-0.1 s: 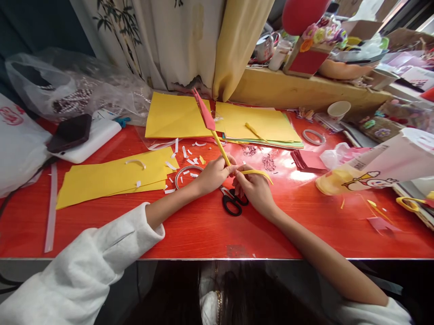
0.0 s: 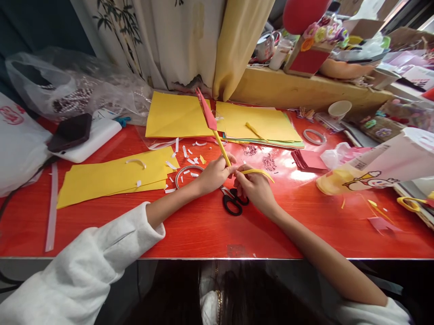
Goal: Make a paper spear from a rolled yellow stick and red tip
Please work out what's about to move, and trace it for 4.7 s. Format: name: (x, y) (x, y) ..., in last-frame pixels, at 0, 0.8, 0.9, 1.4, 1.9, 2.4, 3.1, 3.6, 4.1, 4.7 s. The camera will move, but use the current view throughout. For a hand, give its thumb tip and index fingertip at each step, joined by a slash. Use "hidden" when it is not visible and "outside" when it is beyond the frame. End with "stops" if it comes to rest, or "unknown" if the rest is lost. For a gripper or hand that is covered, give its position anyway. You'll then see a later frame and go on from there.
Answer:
yellow paper spear with red tip: (216, 133) (220, 132) (224, 132) (225, 134) (229, 136) (194, 183) (193, 170) (206, 147) (201, 138) (206, 124)
narrow yellow paper strip: (258, 171) (259, 167) (259, 166) (258, 170) (261, 173) (263, 159) (258, 156) (251, 159) (258, 158) (243, 171)
left hand: (237, 166)/(236, 165) (238, 168)/(237, 165) (239, 170)/(238, 167) (239, 171)/(239, 167) (239, 173)/(240, 169) (242, 164)/(240, 168) (248, 183)/(242, 182) (247, 182)/(236, 183) (244, 165)/(232, 174) (234, 159)/(229, 164)
right hand: (237, 172)/(236, 180) (239, 170)/(241, 183) (239, 171)/(245, 186) (240, 172)/(242, 185) (241, 179)/(239, 183) (253, 160)/(250, 166) (245, 166)/(249, 178) (242, 167)/(245, 176) (246, 167)/(282, 130) (237, 177)/(247, 182)

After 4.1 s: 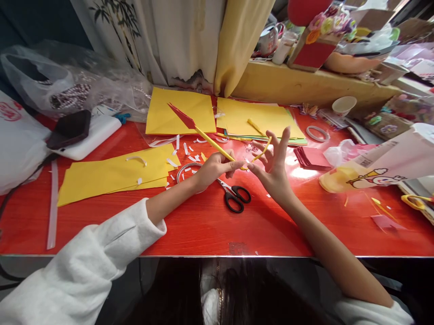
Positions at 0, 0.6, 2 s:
yellow paper spear with red tip: (203, 135) (208, 120) (224, 125)
narrow yellow paper strip: (261, 154) (246, 168) (240, 169)
left hand: (246, 162)/(234, 171) (236, 156)/(230, 161) (238, 153)/(236, 162)
right hand: (249, 164)/(286, 126) (239, 174)/(250, 179) (248, 162)/(241, 158)

